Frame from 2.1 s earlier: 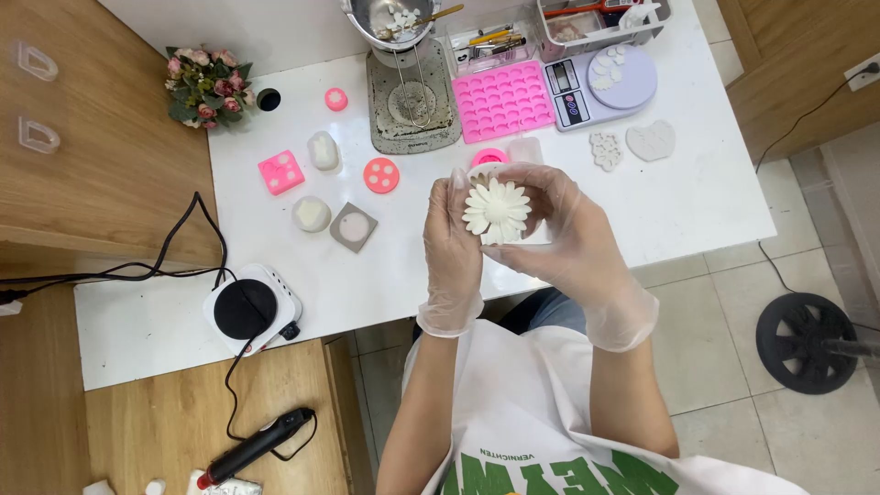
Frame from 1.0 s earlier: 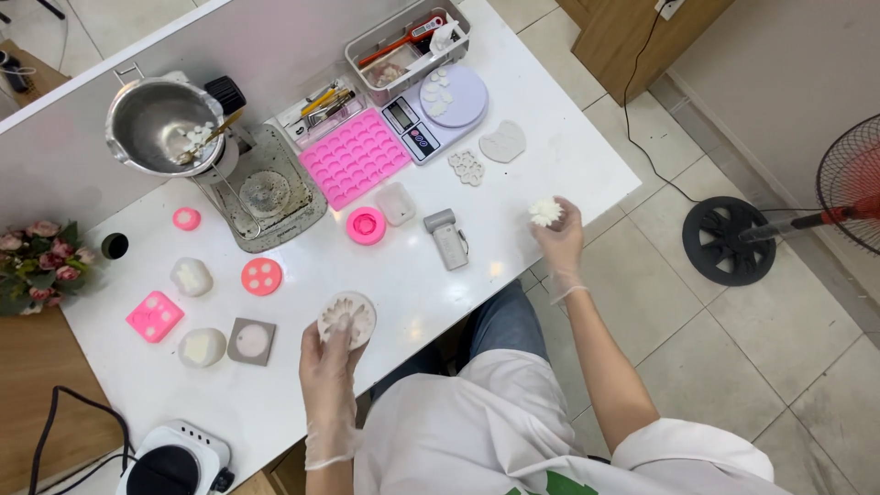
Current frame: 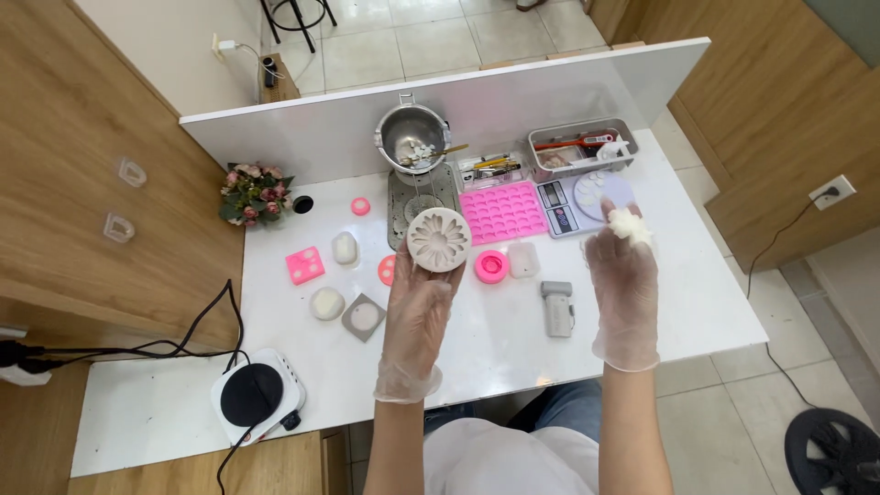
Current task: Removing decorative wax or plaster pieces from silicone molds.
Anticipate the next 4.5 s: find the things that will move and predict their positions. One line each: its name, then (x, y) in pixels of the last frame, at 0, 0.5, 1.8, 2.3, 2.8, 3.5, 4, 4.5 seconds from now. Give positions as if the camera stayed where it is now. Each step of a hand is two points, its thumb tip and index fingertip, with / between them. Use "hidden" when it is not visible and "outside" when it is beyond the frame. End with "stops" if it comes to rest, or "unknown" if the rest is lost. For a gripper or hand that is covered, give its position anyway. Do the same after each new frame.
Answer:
white daisy-shaped cast piece: (630, 227) (663, 252) (666, 270) (699, 238) (776, 202) (627, 277) (606, 259) (536, 257)
round white flower mold: (439, 239) (415, 269) (469, 302) (455, 355) (438, 331) (427, 343) (461, 296) (402, 269)
left hand: (451, 287)/(414, 227) (432, 309)/(392, 244) (459, 317)/(464, 273) (446, 352)/(456, 344) (424, 320)/(441, 323) (424, 322)/(441, 322) (435, 287)/(461, 285) (357, 285)/(391, 262)
right hand: (636, 237)/(635, 201) (699, 278)/(649, 214) (681, 306)/(670, 221) (711, 256)/(709, 197) (747, 212)/(825, 177) (641, 272)/(630, 275) (622, 256)/(607, 258) (558, 259)/(534, 252)

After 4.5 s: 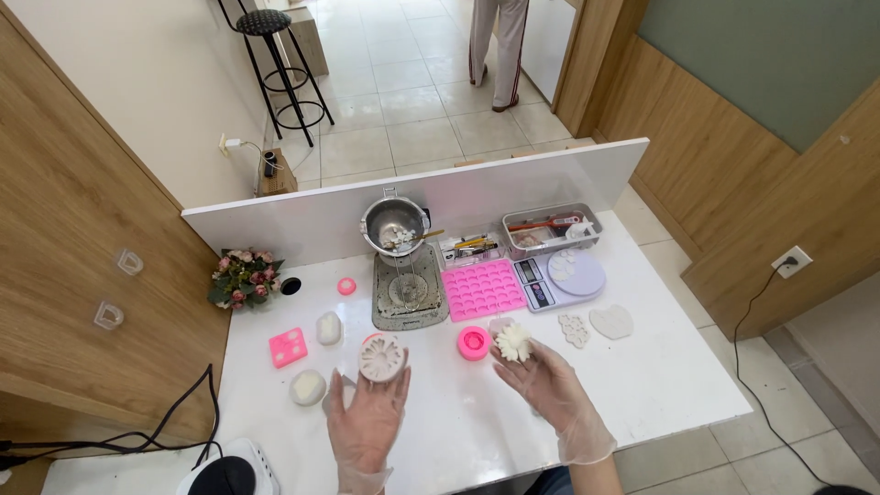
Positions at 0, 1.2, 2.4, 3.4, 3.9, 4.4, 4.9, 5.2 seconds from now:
white daisy-shaped cast piece: (513, 342) (589, 289) (584, 263) stops
round white flower mold: (381, 357) (406, 404) (407, 386) (412, 374) (513, 404) (625, 387) (649, 370) (649, 370)
left hand: (335, 375)/(372, 350) (376, 400)/(405, 396) (379, 382)/(405, 378) (387, 371)/(411, 366) (489, 386)/(518, 388) (479, 428)/(492, 434) (382, 463)/(378, 464) (342, 445)/(324, 455)
right hand: (533, 346)/(511, 338) (595, 289)/(599, 285) (597, 266)/(597, 261) (587, 274)/(594, 248) (504, 448)/(526, 395) (604, 397)/(637, 382) (637, 403)/(668, 393) (625, 455)/(640, 438)

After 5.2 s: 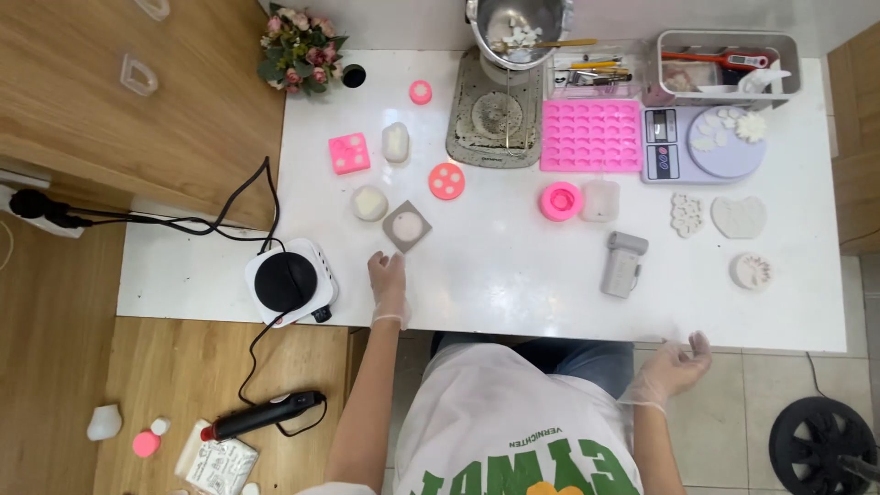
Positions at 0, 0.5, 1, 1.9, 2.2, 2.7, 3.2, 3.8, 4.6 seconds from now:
gray square silicone mold: (406, 227) (406, 227) (411, 210) (643, 370) (669, 409) (679, 433) (675, 428) (664, 345) (668, 403)
pale pink cast disc with a hole: (407, 226) (407, 226) (412, 210) (641, 374) (668, 415) (682, 438) (679, 434) (656, 344) (665, 405)
left hand: (399, 253)/(379, 254) (400, 225)/(404, 237) (389, 211)/(389, 222) (568, 346)/(587, 373) (588, 352)/(602, 394) (601, 394)/(596, 428) (589, 378)/(615, 401) (569, 351)/(589, 367) (566, 353)/(589, 367)
right hand: (676, 344)/(701, 336) (647, 284)/(666, 266) (576, 284)/(576, 266) (740, 375)/(702, 416) (706, 402)/(739, 410) (724, 420)/(732, 411) (729, 427)/(715, 415) (692, 393)/(632, 378) (778, 396)/(714, 390)

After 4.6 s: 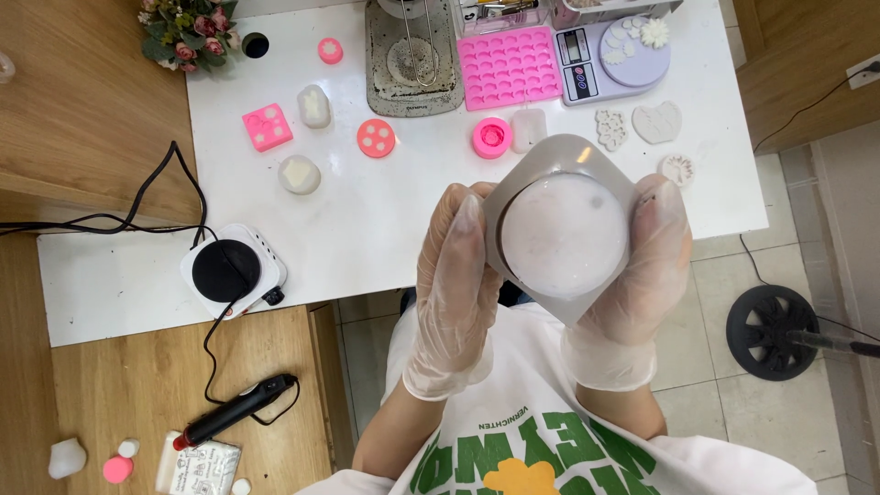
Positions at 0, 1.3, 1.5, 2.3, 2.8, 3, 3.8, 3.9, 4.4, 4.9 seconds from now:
gray square silicone mold: (564, 230) (521, 224) (520, 240) (530, 257) (536, 252) (538, 251) (533, 217) (536, 209) (520, 203) (523, 213)
pale pink cast disc with a hole: (564, 235) (519, 231) (519, 246) (531, 264) (535, 256) (538, 254) (532, 221) (535, 214) (519, 209) (522, 218)
left hand: (466, 212)/(495, 226) (463, 192)/(479, 197) (458, 191)/(491, 210) (461, 192)/(475, 228) (467, 203)/(480, 221) (468, 203)/(485, 219) (465, 210)/(481, 232) (471, 219)/(492, 238) (446, 209)/(467, 223) (454, 214)/(469, 230)
right hand: (663, 202)/(616, 222) (586, 176)/(577, 226) (581, 185)/(561, 225) (614, 195)/(598, 237) (619, 199)/(599, 224) (620, 197)/(602, 233) (609, 177)/(591, 196) (614, 172)/(596, 193) (596, 180)/(571, 199) (588, 187)/(566, 208)

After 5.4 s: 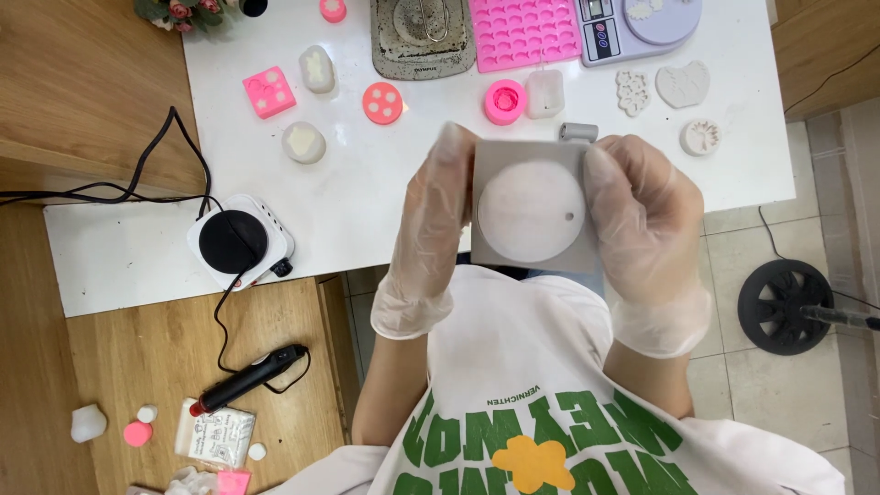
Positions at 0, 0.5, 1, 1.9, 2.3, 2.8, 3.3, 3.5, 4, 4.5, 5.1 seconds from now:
gray square silicone mold: (533, 206) (529, 185) (511, 192) (478, 167) (470, 158) (500, 168) (495, 161) (497, 159) (532, 125) (543, 139) (457, 184)
pale pink cast disc with a hole: (531, 212) (529, 188) (503, 161) (524, 147) (569, 124) (580, 144) (586, 144) (586, 137) (525, 160) (541, 159) (701, 36)
left hand: (445, 146)/(495, 177) (449, 141)/(479, 150) (440, 145)/(462, 157) (439, 128)/(456, 174) (402, 124)/(426, 166) (454, 128)/(464, 170) (447, 126)/(461, 165) (449, 124)/(463, 163) (475, 130)/(487, 151) (486, 126)/(497, 152) (420, 167)/(437, 182)
right hand: (587, 156)/(585, 211) (599, 147)/(575, 166) (549, 138)/(594, 90) (564, 135)/(523, 119) (610, 120)/(570, 87) (604, 136)/(566, 104) (635, 104)/(576, 105) (638, 106)/(577, 93) (488, 183)/(525, 112) (530, 178)/(549, 167) (717, 43)/(704, 46)

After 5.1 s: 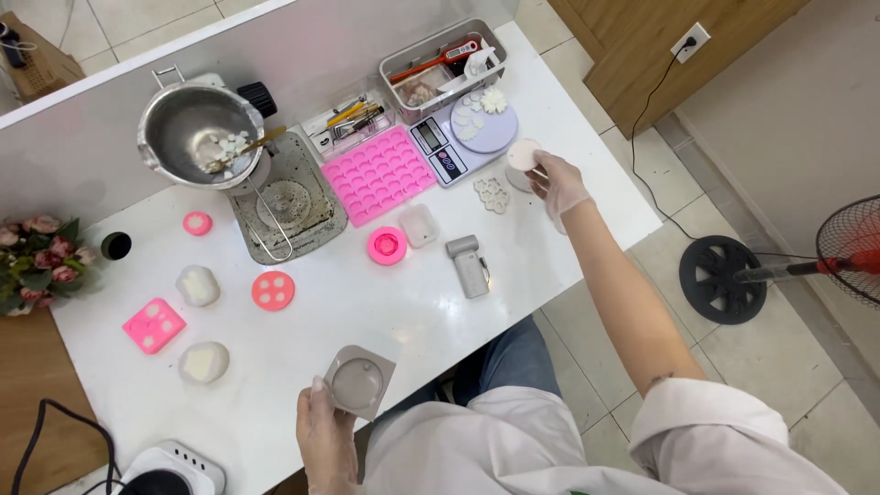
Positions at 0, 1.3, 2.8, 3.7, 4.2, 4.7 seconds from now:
gray square silicone mold: (357, 381) (363, 360) (362, 367) (353, 356) (366, 324) (445, 268)
pale pink cast disc with a hole: (524, 154) (505, 143) (491, 149) stops
left hand: (312, 386)/(337, 387) (323, 358)/(343, 369) (322, 363)/(341, 373) outside unknown
right hand: (539, 154)/(531, 156) (517, 144)/(520, 140) (448, 228)/(440, 226) (363, 370)/(368, 353) (373, 334)/(384, 321) (447, 290)/(455, 274)

